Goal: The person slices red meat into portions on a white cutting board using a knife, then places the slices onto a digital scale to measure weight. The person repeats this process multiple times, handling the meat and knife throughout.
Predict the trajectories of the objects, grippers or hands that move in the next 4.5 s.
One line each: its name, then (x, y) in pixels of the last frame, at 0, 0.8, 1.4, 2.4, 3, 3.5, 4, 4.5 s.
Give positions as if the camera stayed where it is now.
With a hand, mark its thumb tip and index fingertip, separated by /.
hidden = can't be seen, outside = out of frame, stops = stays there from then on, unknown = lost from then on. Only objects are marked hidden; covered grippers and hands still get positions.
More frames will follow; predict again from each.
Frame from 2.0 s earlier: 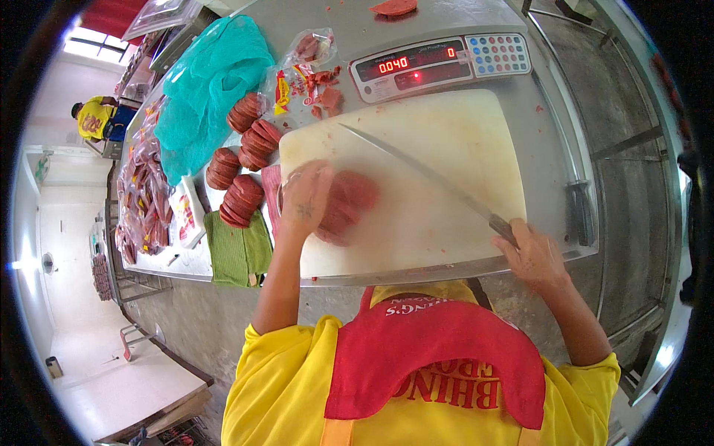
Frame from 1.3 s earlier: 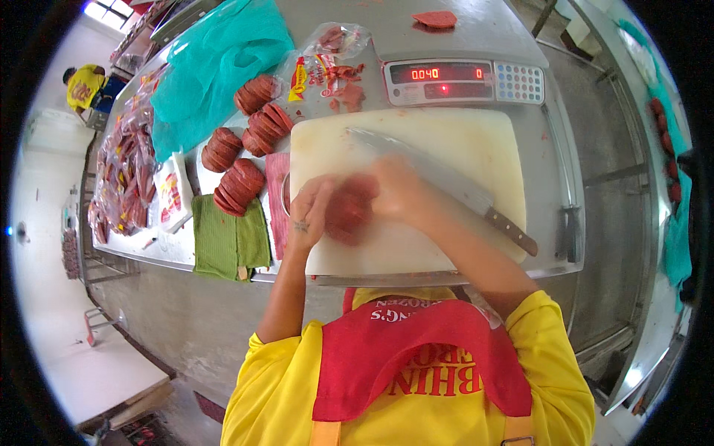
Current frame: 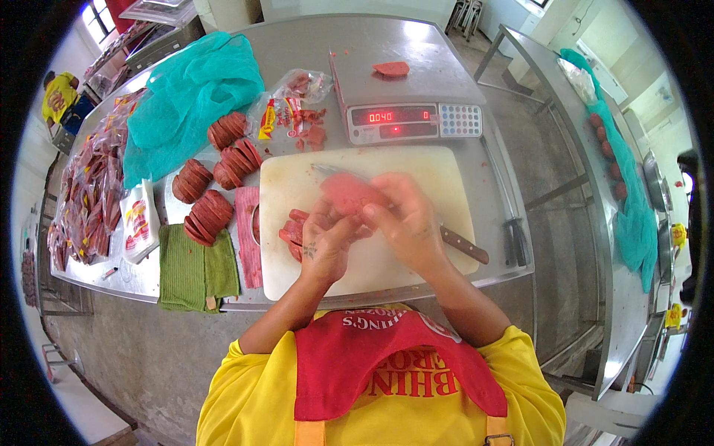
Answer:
stack of red meat slices: (350, 198) (355, 207) (308, 236) (407, 70) (437, 75) (426, 80) (433, 73) (433, 73)
left hand: (356, 215)/(347, 189) (341, 203)/(344, 194) (267, 246)/(264, 230) (379, 92)/(382, 79) (417, 44)/(410, 42) (408, 43)/(396, 48) (298, 143)/(288, 135) (295, 252)/(290, 242)
right hand: (371, 208)/(377, 183) (378, 207)/(382, 184) (324, 229)/(322, 208) (402, 82)/(426, 63) (435, 49)/(434, 34) (446, 74)/(436, 62) (475, 81)/(472, 67) (459, 130)/(453, 109)

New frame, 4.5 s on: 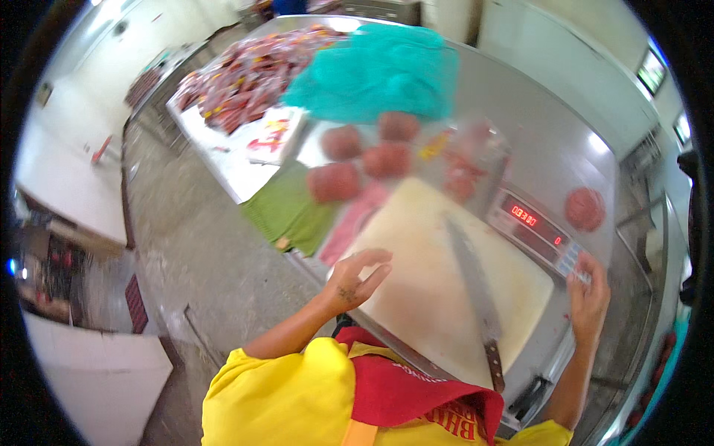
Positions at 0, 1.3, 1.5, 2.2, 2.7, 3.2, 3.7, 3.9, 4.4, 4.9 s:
left hand: (379, 266)/(382, 255) (298, 211)/(308, 183) (279, 226)/(295, 201) (341, 251)/(358, 221) outside/(552, 436) (611, 425)/(614, 422) (642, 390)/(643, 388) unknown
right hand: (570, 277)/(580, 254) (270, 257)/(293, 239) (273, 246)/(298, 231) (354, 435)/(376, 435) outside outside unknown

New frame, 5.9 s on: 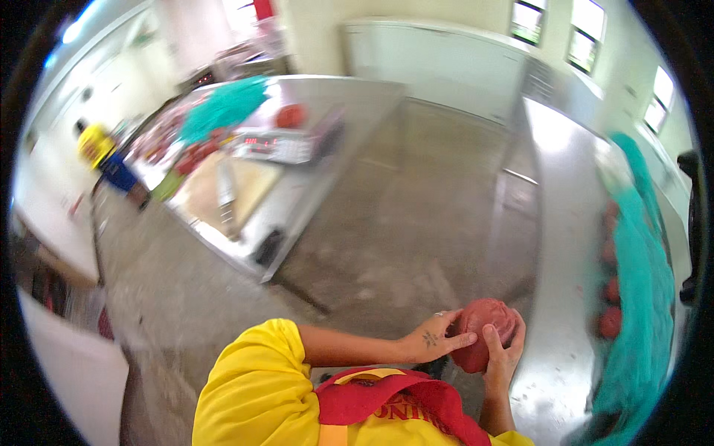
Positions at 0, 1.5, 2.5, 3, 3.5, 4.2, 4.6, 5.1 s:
long knife with wooden handle: (226, 195) (235, 191) (189, 202) (200, 198) (207, 187) (215, 177) (206, 189) (202, 186)
red meat loaf: (483, 334) (203, 188) (203, 189) (201, 188) (205, 186) (207, 187) (206, 191) (204, 197)
left hand: (475, 336)/(472, 313) (182, 187)/(188, 189) (195, 183)/(198, 178) (194, 183)/(197, 177) (195, 183)/(196, 179) (201, 200)/(208, 174) (202, 202)/(206, 178) (197, 205)/(210, 185)
right hand: (489, 326)/(512, 309) (241, 232)/(253, 214) (163, 228)/(168, 235) (186, 226)/(192, 228) (202, 215)/(214, 222) (208, 210)/(218, 223) (198, 220)/(209, 231) (188, 220)/(198, 229)

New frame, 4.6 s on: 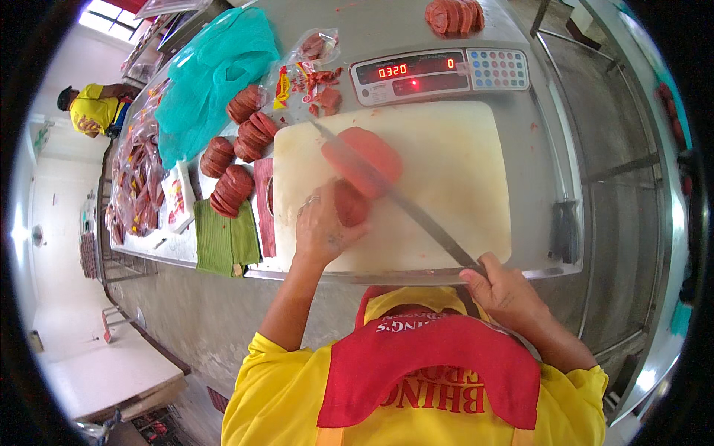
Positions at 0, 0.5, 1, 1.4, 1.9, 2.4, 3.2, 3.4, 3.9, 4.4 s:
long knife with wooden handle: (407, 206) (392, 205) (384, 266) (384, 263) (358, 249) (339, 226) (327, 224) (366, 201) (435, 187) (459, 187)
red meat loaf: (348, 203) (350, 214) (334, 230) (335, 233) (333, 235) (332, 237) (329, 235) (332, 233) (324, 237) (336, 231)
left hand: (362, 227)/(332, 180) (359, 239)/(349, 189) (344, 242)/(322, 213) (346, 245)/(324, 222) (342, 251)/(320, 226) (342, 251)/(320, 230) (333, 246)/(311, 227) (341, 230)/(318, 203) (340, 221)/(329, 208) (341, 219)/(328, 197)
right hand: (464, 276)/(483, 273) (437, 289)/(459, 285) (437, 336)/(461, 331) (440, 329)/(464, 327) (422, 309)/(447, 302) (383, 270)/(404, 265) (368, 270)/(392, 265) (418, 271)/(442, 268) (488, 249)/(504, 242) (512, 244)/(521, 228)

